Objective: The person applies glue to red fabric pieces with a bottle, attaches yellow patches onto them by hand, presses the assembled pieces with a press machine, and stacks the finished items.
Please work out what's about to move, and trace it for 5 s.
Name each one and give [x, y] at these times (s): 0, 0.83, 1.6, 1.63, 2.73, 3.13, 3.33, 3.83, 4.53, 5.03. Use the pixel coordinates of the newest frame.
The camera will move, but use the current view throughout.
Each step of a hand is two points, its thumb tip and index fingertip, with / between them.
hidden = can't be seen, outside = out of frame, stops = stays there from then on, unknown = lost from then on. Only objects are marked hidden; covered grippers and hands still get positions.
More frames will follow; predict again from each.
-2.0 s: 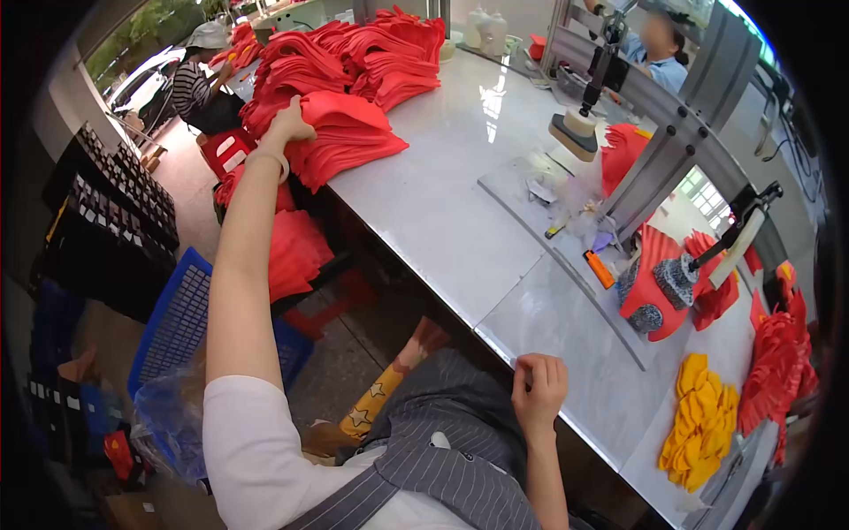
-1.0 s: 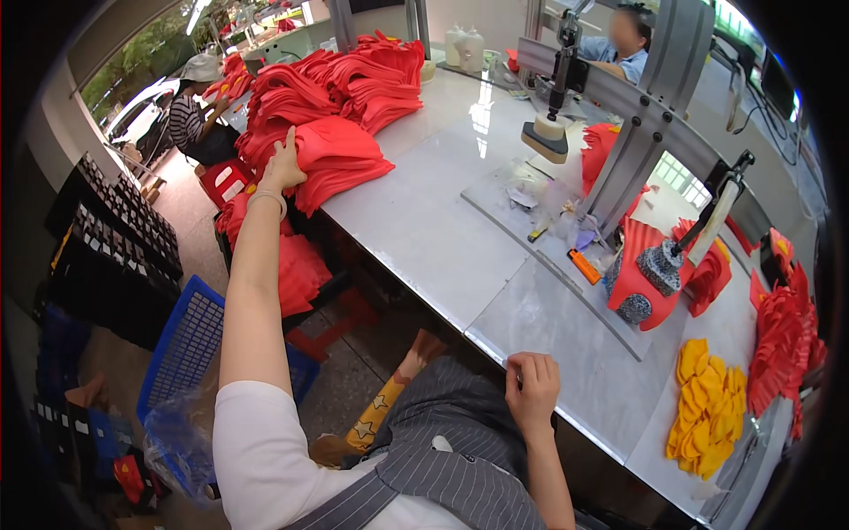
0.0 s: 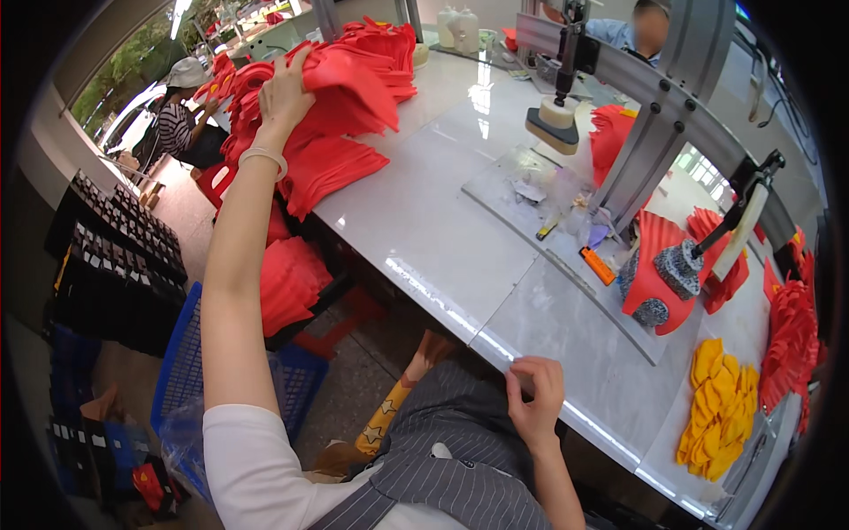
stack of red fabric pieces: [348, 87] [497, 310] [582, 370] [582, 371] [598, 381] [586, 389] hidden hidden hidden hidden
red fabric cape piece: hidden hidden hidden hidden [599, 386] [579, 385] [576, 376] stops
white glue bottle: [714, 495] [714, 495] [714, 495] [714, 495] [714, 495] [714, 495] [714, 495] [715, 488] [642, 448] [627, 451]
left hand: [300, 94]/[307, 52] [422, 346]/[417, 299] [555, 417]/[546, 335] [553, 417]/[546, 337] [552, 450]/[566, 373] [544, 404]/[554, 376] [543, 391]/[553, 366] [548, 385]/[557, 356] [557, 425]/[571, 377] [549, 433]/[566, 387]
right hand: [515, 376]/[519, 370] [530, 317]/[525, 298] [605, 380]/[631, 365] [608, 379]/[637, 365] [554, 455]/[623, 422] [543, 458]/[598, 432] [620, 447]/[644, 437] [713, 479]/[717, 493] [655, 456]/[645, 431] [614, 454]/[627, 439]

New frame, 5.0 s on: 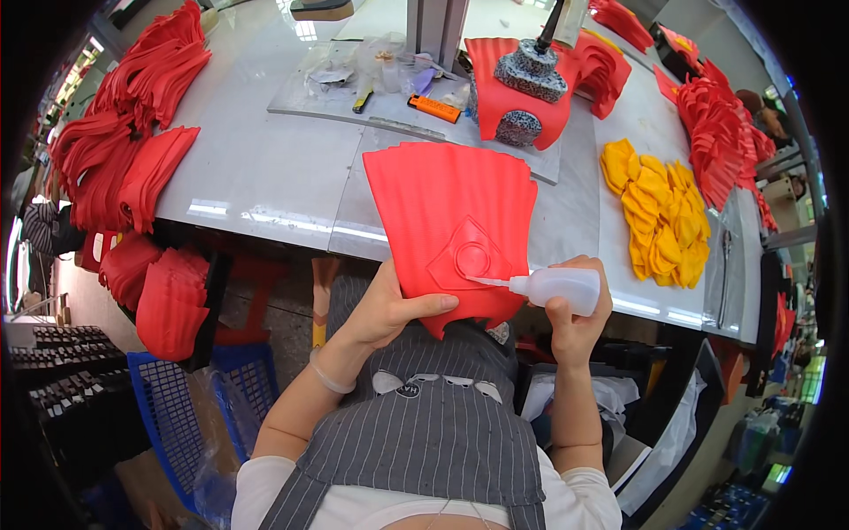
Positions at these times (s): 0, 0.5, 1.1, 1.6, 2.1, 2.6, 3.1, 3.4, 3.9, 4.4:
white glue bottle: [560, 288] [600, 283] [678, 303] stops
yellow shield-shaped patch: hidden hidden hidden hidden hidden [606, 177] [554, 199] [470, 244] [475, 256] [482, 259]
left hand: [455, 302]/[454, 244] [453, 298]/[453, 238] [436, 279]/[439, 232] [447, 286]/[443, 235] [448, 287]/[448, 236] unknown
right hand: [546, 297]/[558, 274] [598, 287]/[591, 271] [671, 297]/[686, 305] [632, 176]/[648, 166] [618, 173]/[633, 153] [590, 178]/[617, 175] [591, 217]/[591, 197] [515, 263]/[500, 244] [525, 291]/[502, 263] [527, 296]/[506, 270]

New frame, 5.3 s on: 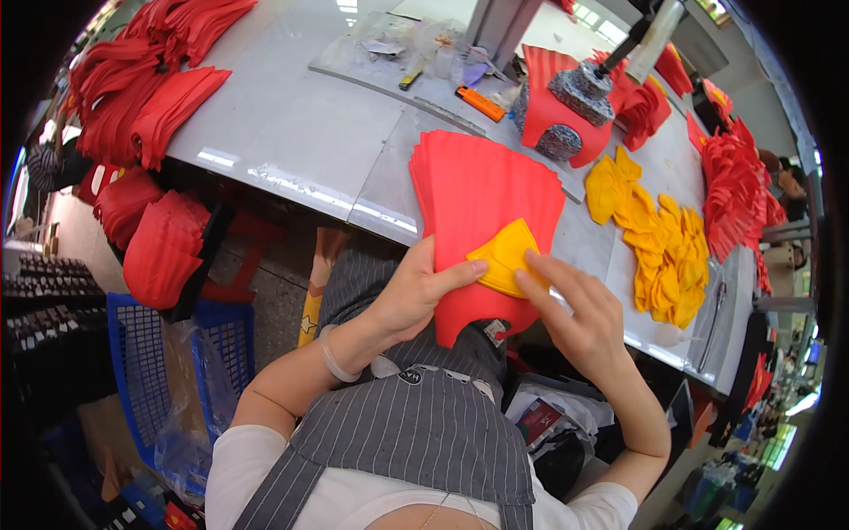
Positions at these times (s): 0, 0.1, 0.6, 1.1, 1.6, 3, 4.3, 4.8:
red fabric cape piece: [483, 228] [485, 229] [490, 225] [495, 232] [506, 233] [531, 225] [469, 215] [417, 168]
yellow shield-shaped patch: [505, 258] [505, 258] [484, 277] [497, 258] [503, 292] [518, 291] [463, 254] [404, 198]
left hand: [480, 264]/[488, 237] [473, 263]/[484, 237] [447, 286]/[457, 251] [467, 270]/[474, 248] [470, 303]/[478, 274] [500, 310]/[501, 276] [444, 252]/[452, 213] [371, 197]/[398, 181]
right hand: [541, 299]/[535, 267] [539, 304]/[557, 257] [501, 316]/[530, 272] [516, 285]/[541, 263] [529, 324]/[546, 266] [524, 308]/[564, 256] [583, 247]/[608, 212] unknown

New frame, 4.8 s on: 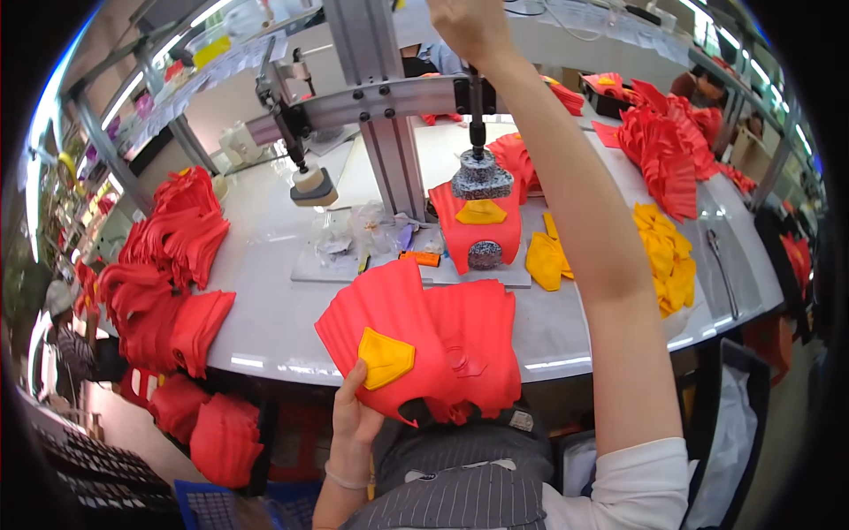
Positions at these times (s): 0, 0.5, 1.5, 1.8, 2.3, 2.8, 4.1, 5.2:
red fabric cape piece: [382, 334] [380, 328] [394, 300] [436, 263] [469, 246] [467, 224] [469, 234] [469, 238]
red cape piece with yellow patch: [479, 229] [471, 231] [518, 160] stops
yellow shield-shaped patch: [383, 358] [380, 347] [389, 313] [442, 256] [478, 243] [470, 211] [469, 221] hidden
press lever with white handle: [464, 13] [444, 5] [444, 5] [444, 5] [444, 5] hidden [465, 51] [463, 133]
left hand: [359, 366]/[376, 348] [357, 363]/[372, 339] [366, 323]/[373, 298] [422, 264]/[430, 251] [463, 246]/[461, 231] [455, 211]/[439, 202] [434, 183]/[417, 177] [469, 222]/[447, 190]
right hand: outside [495, 226]/[514, 216] [543, 144]/[562, 145] [514, 240]/[503, 247] [513, 265]/[510, 249] [491, 225]/[500, 208] [451, 52]/[470, 8] [419, 149]/[447, 146]

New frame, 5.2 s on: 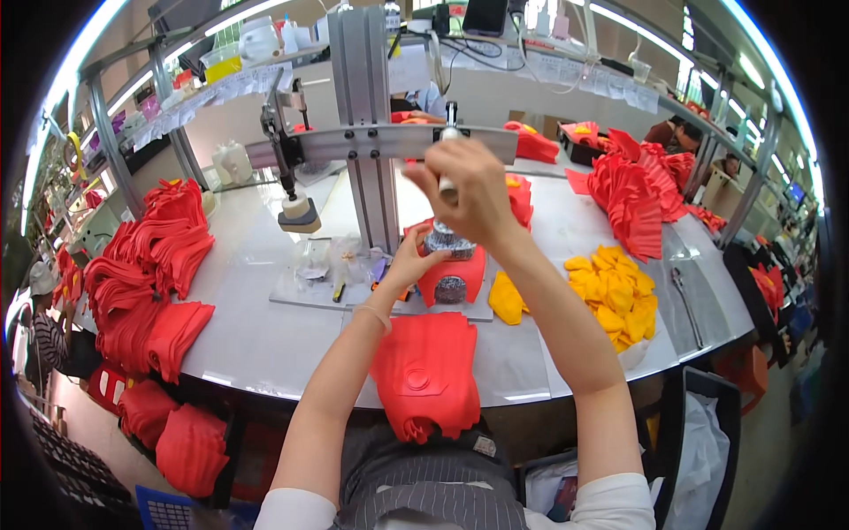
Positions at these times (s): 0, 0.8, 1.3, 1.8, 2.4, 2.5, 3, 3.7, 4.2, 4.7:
stack of red fabric pieces: [426, 371] [426, 364] [431, 362] [441, 381] stops
red fabric cape piece: hidden [418, 360] [421, 364] [442, 352] [423, 359] [428, 366] stops
white glue bottle: [634, 355] [634, 355] [634, 355] [634, 355] [634, 355] [634, 355] [593, 365] [503, 396] [556, 380] [649, 349]
press lever with white handle: [450, 170] [444, 211] stops
left hand: [450, 253]/[432, 222] [402, 413]/[378, 379] [346, 300]/[317, 264] [373, 321]/[385, 326] [395, 398]/[412, 370] [401, 403]/[411, 373] [431, 409]/[428, 380] [432, 409]/[429, 384] [429, 407]/[428, 382] [424, 406]/[423, 380]
right hand: [410, 181]/[434, 180] [465, 399]/[474, 374] [454, 417]/[460, 371] [485, 377]/[482, 360] [593, 369]/[612, 364] [631, 361]/[652, 361] [601, 364]/[599, 355] [486, 406]/[500, 386] [551, 379]/[554, 371] [644, 350]/[664, 349]

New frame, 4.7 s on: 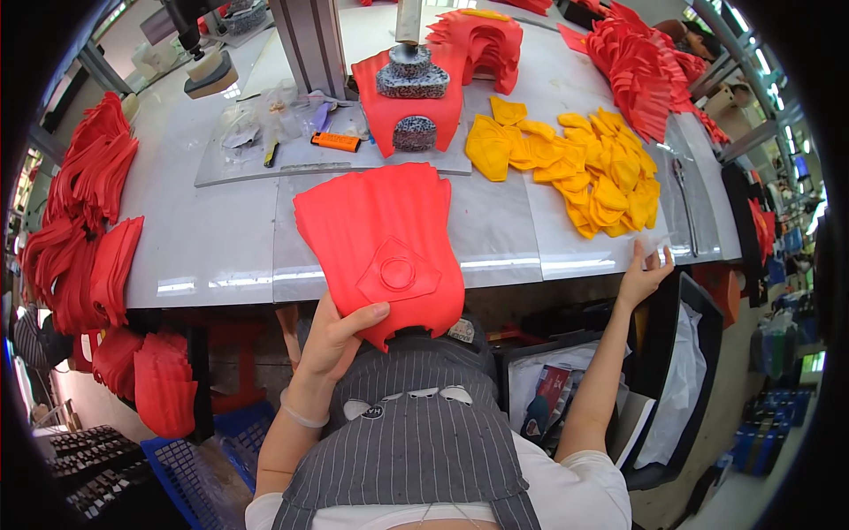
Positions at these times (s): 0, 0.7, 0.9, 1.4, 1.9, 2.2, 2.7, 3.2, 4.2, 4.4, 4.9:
red fabric cape piece: [411, 106] [411, 106] [411, 106] [411, 106] [411, 106] [411, 106] [411, 106] [412, 110] [492, 36] [482, 26] [482, 26]
red fabric cape piece: [382, 249] [381, 250] [371, 245] [374, 250] [392, 244] [369, 235] [320, 227] [306, 203] [375, 142] [389, 132] [410, 104]
yellow shield-shaped patch: hidden hidden hidden hidden hidden hidden [428, 79] [416, 91] [500, 16] [491, 8] [491, 8]
yellow shield-shaped patch: [487, 150] [480, 177] [413, 261] [402, 278] [416, 301] [368, 283] [310, 255] [303, 214] [374, 136] [388, 122] [415, 89]
left hand: [386, 306]/[384, 264] [392, 311]/[390, 267] [394, 312]/[393, 271] [394, 303]/[398, 271] [394, 319]/[396, 288] [338, 295]/[346, 258] [279, 272]/[302, 243] [273, 230]/[296, 207] unknown
right hand: [644, 244]/[664, 249] [506, 195]/[512, 184] [461, 259]/[460, 237] [443, 280]/[438, 254] [441, 312]/[450, 257] [416, 246]/[431, 191] unknown

